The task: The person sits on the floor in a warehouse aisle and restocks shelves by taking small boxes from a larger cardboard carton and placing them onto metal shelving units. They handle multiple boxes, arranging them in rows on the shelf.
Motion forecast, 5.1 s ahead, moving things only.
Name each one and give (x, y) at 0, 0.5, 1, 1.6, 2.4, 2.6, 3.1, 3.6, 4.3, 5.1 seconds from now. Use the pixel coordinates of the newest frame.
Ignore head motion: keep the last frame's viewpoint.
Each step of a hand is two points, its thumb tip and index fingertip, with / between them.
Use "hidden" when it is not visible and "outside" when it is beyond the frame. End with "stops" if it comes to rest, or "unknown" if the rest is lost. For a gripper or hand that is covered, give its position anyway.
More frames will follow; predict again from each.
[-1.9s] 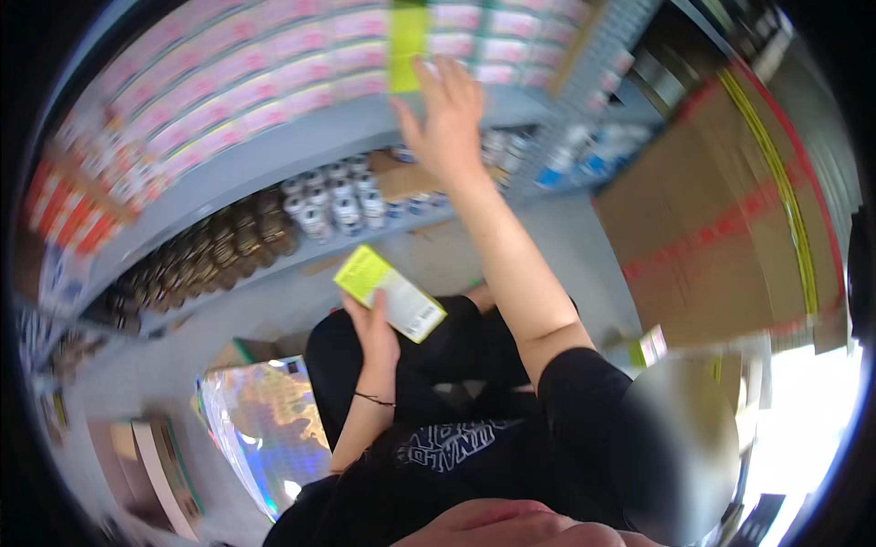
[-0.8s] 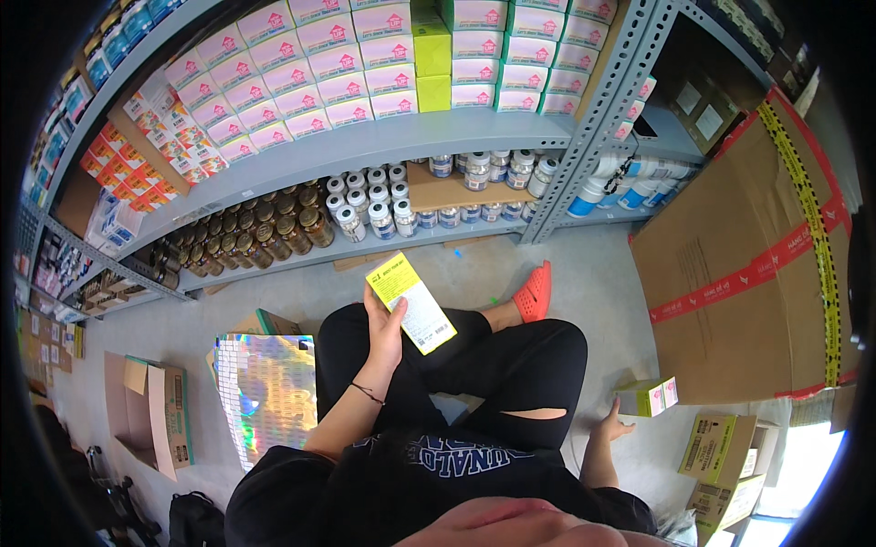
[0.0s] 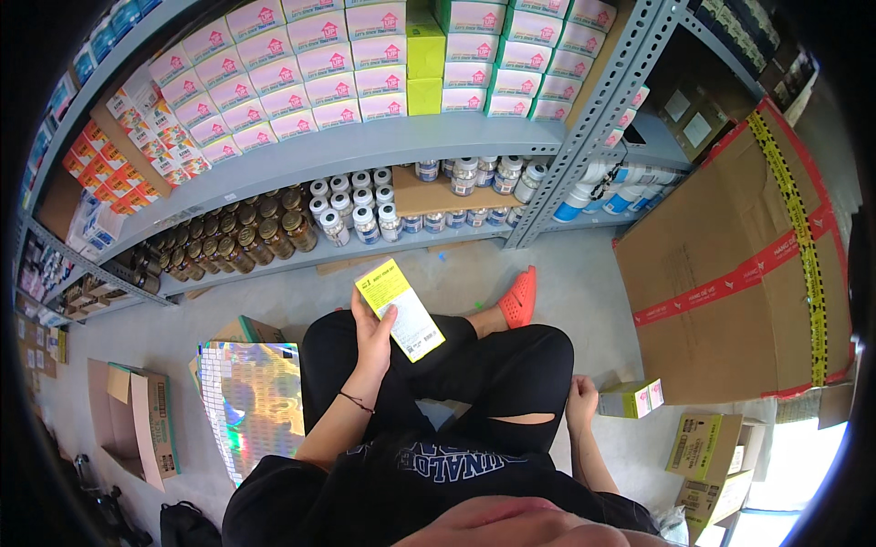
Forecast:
lime-green product box: (400, 310) (411, 308) (413, 308) (414, 309) (417, 309) (414, 311) (414, 310) (416, 312) (417, 314) (288, 188)
lime-green product box: hidden hidden hidden hidden hidden hidden outside outside (421, 16) (431, 12)
left hand: (394, 306)/(360, 281) (410, 305)/(374, 277) (412, 306)/(379, 277) (414, 309)/(380, 279) (416, 308)/(382, 278) (414, 310)/(380, 279) (414, 309)/(382, 278) (416, 312)/(383, 278) (418, 313)/(385, 279) (259, 188)/(249, 181)
right hand: (574, 377)/(571, 380) outside outside outside outside outside outside (442, 9)/outside (399, 56)/outside (522, 308)/(536, 288)

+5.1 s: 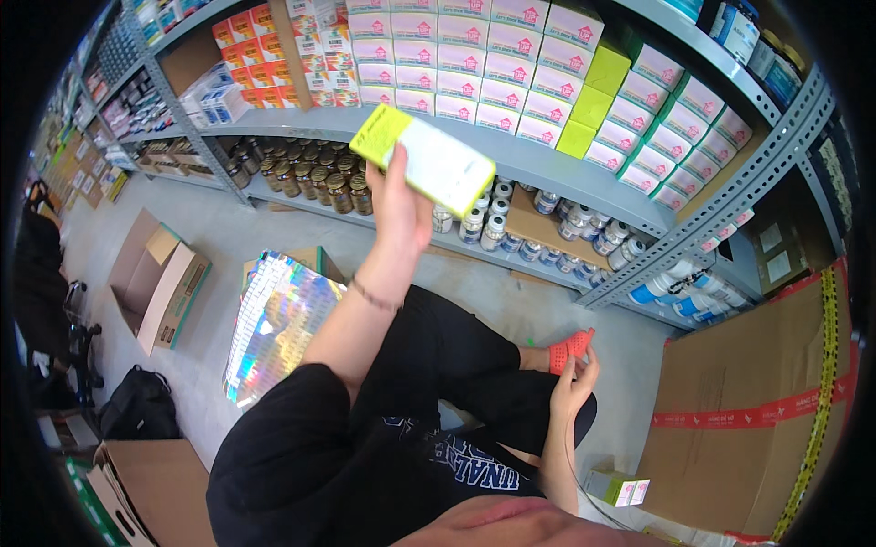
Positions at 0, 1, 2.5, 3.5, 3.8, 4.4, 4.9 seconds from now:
lime-green product box: (423, 160) (426, 122) (420, 107) (402, 116) (417, 88) (429, 83) (424, 83)
lime-green product box: (613, 490) (613, 490) (613, 490) (660, 399) (627, 247) (534, 113) (489, 97)
lime-green product box: (634, 488) (634, 488) (634, 488) (683, 374) (662, 300) (569, 129) (565, 127)
left hand: (401, 147)/(388, 137) (422, 156)/(438, 112) (400, 112)/(397, 82) (385, 132)/(371, 99) (391, 93)/(413, 75) (533, 163)/(517, 82) (471, 115)/(489, 62)
right hand: (569, 358)/(588, 346) (549, 353)/(559, 343) (613, 489)/(652, 498) (672, 427)/(701, 385) (669, 254)/(680, 192) (507, 58)/(548, 68) (556, 84)/(589, 85)

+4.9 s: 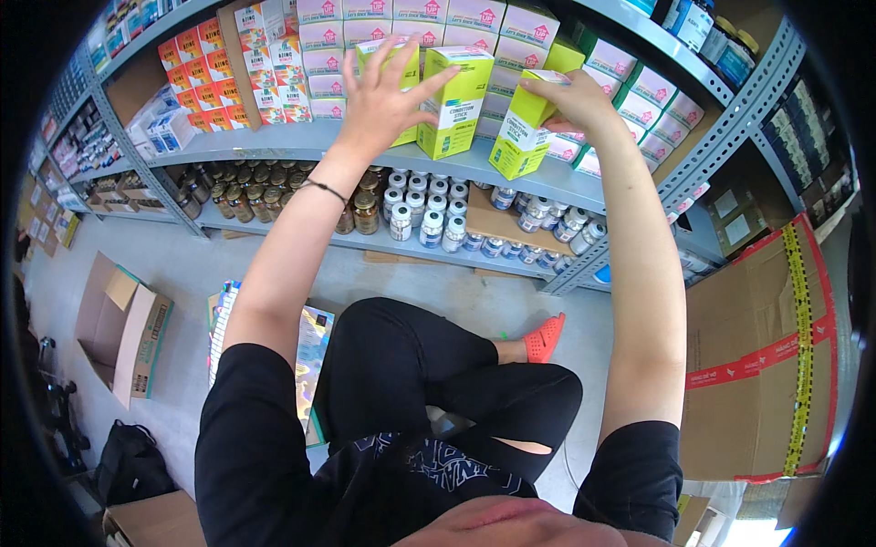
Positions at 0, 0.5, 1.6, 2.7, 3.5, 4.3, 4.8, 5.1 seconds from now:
lime-green product box: (389, 92) (378, 87) (401, 87) (414, 92) (400, 98) stops
lime-green product box: (453, 101) (431, 95) (454, 98) (470, 98) (451, 104) stops
lime-green product box: (528, 126) (484, 104) (507, 108) (504, 115) stops
holographic sticker sheets: (294, 356) (294, 356) (294, 356) (294, 356) (294, 356) (294, 356) (294, 356) (278, 403)
left hand: (434, 121)/(454, 67) (431, 128)/(398, 68) (448, 132)/(408, 76) (511, 144)/(446, 88) (535, 375)/(536, 345) (568, 152)/(586, 109) (576, 169)/(565, 123) (366, 333)/(322, 296)
right hand: (519, 85)/(547, 83) (454, 119)/(517, 86) (472, 129)/(535, 108) (546, 365)/(556, 361) (577, 434)/(589, 426) (550, 489)/(560, 478) (578, 445)/(583, 434) (600, 417)/(602, 407)

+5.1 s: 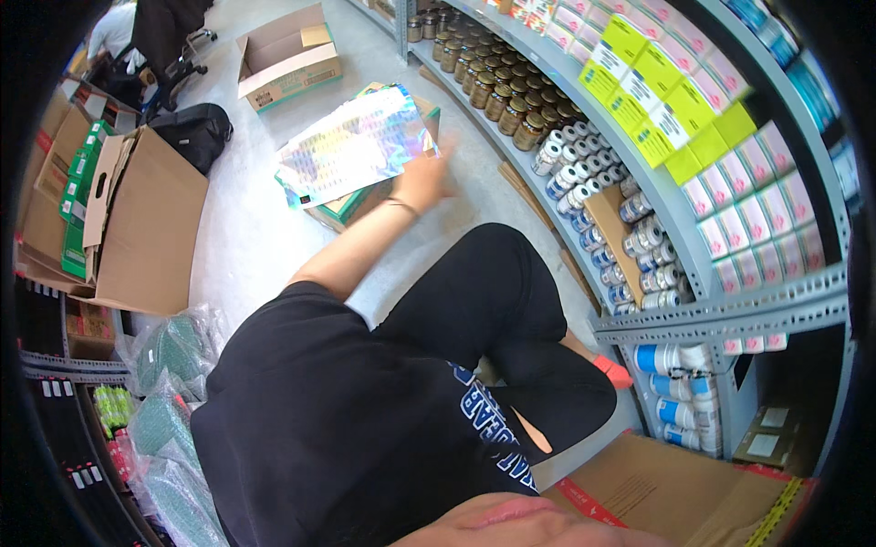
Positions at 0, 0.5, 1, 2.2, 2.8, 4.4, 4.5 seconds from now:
holographic sticker sheets: (356, 146) (269, 232) (257, 264) stops
cardboard carton with green trim: (363, 185) (363, 185) (366, 160) (403, 204) (405, 196) (375, 251) (371, 241)
left hand: (455, 191)/(456, 134) (266, 262)/(270, 241) (370, 139)/(345, 149) (375, 258)/(388, 226) (336, 183)/(322, 150) (272, 225)/(295, 234) (270, 214)/(292, 224)
right hand: (516, 466)/(526, 462) (649, 369)/(654, 361) (619, 354)/(622, 348) (424, 229)/(425, 202) (487, 226)/(509, 169) (443, 253)/(441, 179) (438, 244)/(443, 173)

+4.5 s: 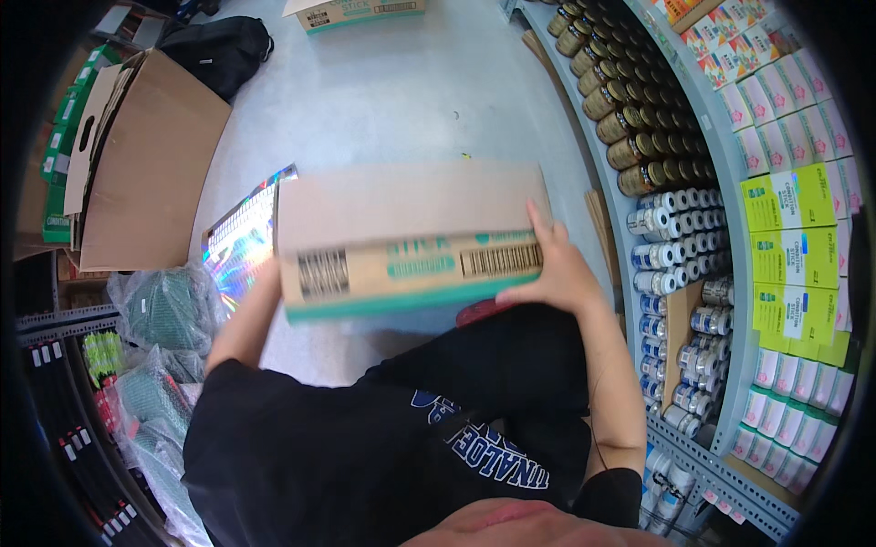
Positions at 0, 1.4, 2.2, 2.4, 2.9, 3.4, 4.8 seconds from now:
cardboard carton with green trim: (413, 243) (421, 152) (399, 129) (387, 115) (260, 50) outside (386, 31)
left hand: (290, 188)/(319, 195) (371, 177)/(385, 187) (319, 152)/(336, 150) (284, 134)/(301, 122) (111, 74)/(121, 40) outside (396, 216)/(356, 186)
right hand: (501, 303)/(531, 205) (514, 200)/(518, 174) (511, 183)/(523, 130) (510, 172)/(528, 111) (555, 174)/(579, 87) (582, 289)/(574, 264) (636, 546)/outside

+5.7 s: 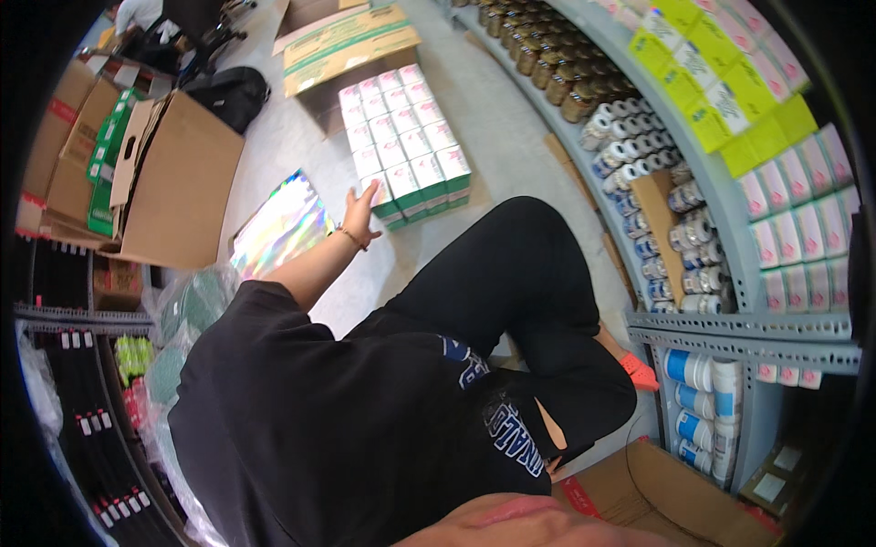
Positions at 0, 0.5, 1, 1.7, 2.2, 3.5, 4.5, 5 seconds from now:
row of four teal and pink boxes: (418, 185) (418, 185) (412, 194) (418, 202) (725, 396) (788, 450) (822, 309) (823, 307)
left hand: (377, 179)/(352, 189) (376, 185)/(381, 199) (364, 211)/(378, 221) (369, 206)/(374, 203) (662, 317)/(717, 256) unknown
right hand: (550, 456)/(559, 458) (639, 303)/(653, 293) (435, 163)/(449, 173) (432, 192)/(480, 160) (663, 448)/(709, 435) (744, 423)/(753, 431) (793, 316)/(800, 318) (794, 314)/(803, 313)

